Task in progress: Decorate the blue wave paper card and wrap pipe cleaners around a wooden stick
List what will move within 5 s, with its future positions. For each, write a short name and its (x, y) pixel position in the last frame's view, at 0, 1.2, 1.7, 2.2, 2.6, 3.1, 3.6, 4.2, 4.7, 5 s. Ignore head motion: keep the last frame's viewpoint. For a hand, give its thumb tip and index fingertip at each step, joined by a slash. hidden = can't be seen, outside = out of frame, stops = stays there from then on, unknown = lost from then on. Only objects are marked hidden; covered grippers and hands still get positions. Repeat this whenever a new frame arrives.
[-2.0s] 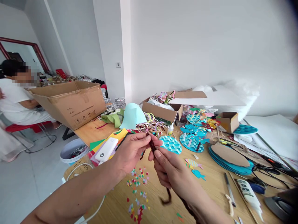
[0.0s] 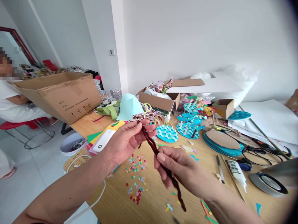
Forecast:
dark brown pipe cleaner: (161, 159) hidden (193, 175) (220, 158) (251, 189) (195, 178) (197, 172) (192, 175) (192, 183) (193, 184)
wavy dark brown pipe cleaner: (168, 170) (194, 199) stops
white pipe cleaner: hidden hidden (91, 190) (156, 213) (176, 195) (163, 166) (176, 155) (173, 155) (175, 159) (175, 159)
left hand: (143, 125)/(149, 122) (87, 180)/(94, 176) (83, 189)/(85, 195) (161, 223)/(160, 217) (189, 174)/(193, 188) (168, 141)/(171, 143) (189, 134)/(190, 140) (191, 139)/(190, 145) (202, 156)/(194, 150) (203, 160)/(192, 154)

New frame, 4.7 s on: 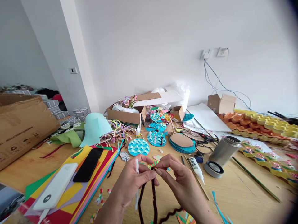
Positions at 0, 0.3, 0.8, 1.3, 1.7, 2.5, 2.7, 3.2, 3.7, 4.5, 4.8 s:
dark brown pipe cleaner: (154, 208) (154, 209) (155, 212) (151, 216) (150, 222) (143, 221) (144, 223) outside (142, 219) (145, 180) (139, 169)
white pipe cleaner: (137, 184) (137, 184) (138, 185) (137, 186) (140, 189) (135, 181) (136, 181) (138, 175) (140, 171) (125, 171) (119, 168)
left hand: (159, 170)/(154, 165) (160, 175)/(152, 171) (161, 180)/(154, 170) (160, 188)/(153, 174) (163, 198)/(156, 181) (156, 173)/(149, 168) (158, 174)/(153, 170) (158, 171)/(158, 176) (155, 169)/(158, 180) (135, 148)/(136, 150) (123, 146)/(123, 146)
right hand: (157, 168)/(157, 172) (157, 170)/(160, 180) (157, 171)/(161, 182) (158, 174)/(158, 176) (159, 182)/(161, 189) (153, 166)/(155, 171) (154, 166)/(157, 173) (153, 166)/(157, 173) (153, 167)/(153, 170) (144, 178)/(144, 180) (144, 170)/(142, 177)

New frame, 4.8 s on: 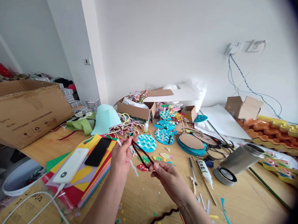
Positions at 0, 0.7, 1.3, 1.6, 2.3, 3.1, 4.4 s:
dark brown pipe cleaner: (148, 163) (147, 155) (143, 159) (142, 159) (143, 160) (146, 159) (144, 166)
white pipe cleaner: (129, 159) (129, 157) (129, 157) (127, 157) (134, 160) (128, 152) (134, 162)
right hand: (154, 164)/(150, 171) (155, 164)/(155, 165) (149, 167)/(150, 176) (147, 169)/(150, 180) (147, 171)/(145, 176) (151, 174)/(153, 177) (148, 185)/(148, 186)

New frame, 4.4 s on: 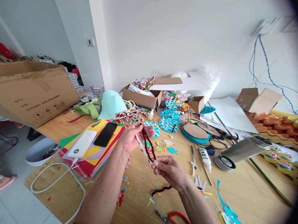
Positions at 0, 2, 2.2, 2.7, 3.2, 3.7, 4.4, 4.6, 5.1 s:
dark brown pipe cleaner: (151, 148) (152, 147) (153, 147) (155, 147) (153, 147) (159, 146) (156, 147) (155, 148) (158, 153)
white pipe cleaner: (141, 144) (142, 146) (142, 147) (144, 148) (143, 148) (148, 150) (146, 150) (146, 151) (147, 154)
red-handled scissors: (170, 218) (169, 188) (162, 187) (157, 175) (160, 182) (161, 177) (162, 177) (162, 177) (166, 187)
left hand: (144, 127)/(145, 126) (148, 124)/(145, 125) (148, 124)/(145, 124) (150, 125)/(147, 125) (147, 124)/(146, 124) (155, 127)/(154, 129) (154, 128)/(152, 129) (155, 129)/(152, 131) (160, 132)/(155, 133)
right hand: (154, 163)/(153, 165) (163, 187)/(161, 198) (153, 180)/(159, 194) (151, 168)/(156, 181) (154, 174)/(158, 189) (155, 163)/(156, 180) (155, 161)/(157, 182) (156, 166)/(159, 187) (159, 173)/(165, 196)

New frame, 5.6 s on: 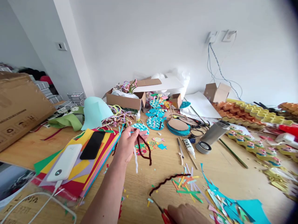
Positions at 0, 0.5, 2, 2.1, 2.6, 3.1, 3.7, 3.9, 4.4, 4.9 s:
dark brown pipe cleaner: (146, 148) (152, 155) (143, 148) (144, 148) (149, 154) (147, 155) (147, 156) (151, 152) (149, 151) (148, 154)
wavy dark brown pipe cleaner: (169, 179) (169, 179) (175, 174) (178, 171) (157, 154) (156, 162) (154, 158) (157, 156) (161, 161) (161, 162)
white pipe cleaner: (135, 153) (141, 160) (137, 152) (138, 153) (143, 155) (142, 155) (143, 152) (147, 152) (143, 152) (141, 158)
red-handled scissors: (164, 215) hidden outside outside hidden hidden hidden hidden hidden hidden
left hand: (141, 129)/(138, 131) (152, 135)/(147, 136) (142, 129)/(139, 130) (143, 130)/(140, 131) (147, 132)/(145, 133) (143, 128)/(144, 130) (132, 123)/(146, 126) (141, 128)/(148, 130) (148, 132)/(151, 132) (150, 135)/(151, 136)
right hand: (165, 216)/outside (175, 200)/(176, 209) (156, 178)/(155, 185) (158, 171)/(157, 176) (144, 143)/(146, 146) (141, 148)/(144, 150) (142, 149)/(145, 151) (147, 145)/(149, 148) (147, 145)/(149, 147) (145, 146)/(147, 149)

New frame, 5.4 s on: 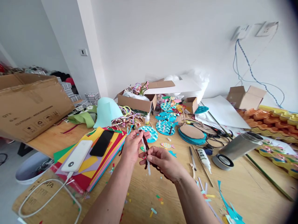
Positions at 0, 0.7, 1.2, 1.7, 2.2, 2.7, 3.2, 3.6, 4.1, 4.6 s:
dark brown pipe cleaner: (146, 148) (140, 145) (137, 144) (155, 153) (156, 154) (156, 154) (155, 155) (155, 154) (154, 153) (149, 149)
wavy dark brown pipe cleaner: (157, 168) (156, 171) (166, 175) (170, 169) (170, 171) (170, 169) (169, 173) (170, 173) (168, 170) (159, 172)
white pipe cleaner: (147, 154) (141, 150) (138, 150) (153, 158) (154, 161) (153, 161) (153, 162) (154, 161) (153, 160) (147, 157)
left hand: (146, 132)/(143, 132) (137, 130)/(137, 129) (133, 129)/(133, 128) (158, 137)/(157, 138) (160, 139)/(159, 140) (159, 139)/(160, 141) (157, 138)/(157, 141) (157, 138)/(157, 140) (156, 137)/(156, 139) (147, 131)/(145, 133)
right hand: (148, 157)/(149, 157) (146, 160)/(147, 160) (154, 151)/(155, 153) (158, 143)/(159, 146) (158, 142)/(159, 146) (156, 142)/(157, 146) (156, 143)/(156, 145) (156, 143)/(156, 144) (155, 144)/(156, 145) (151, 147)/(145, 154)

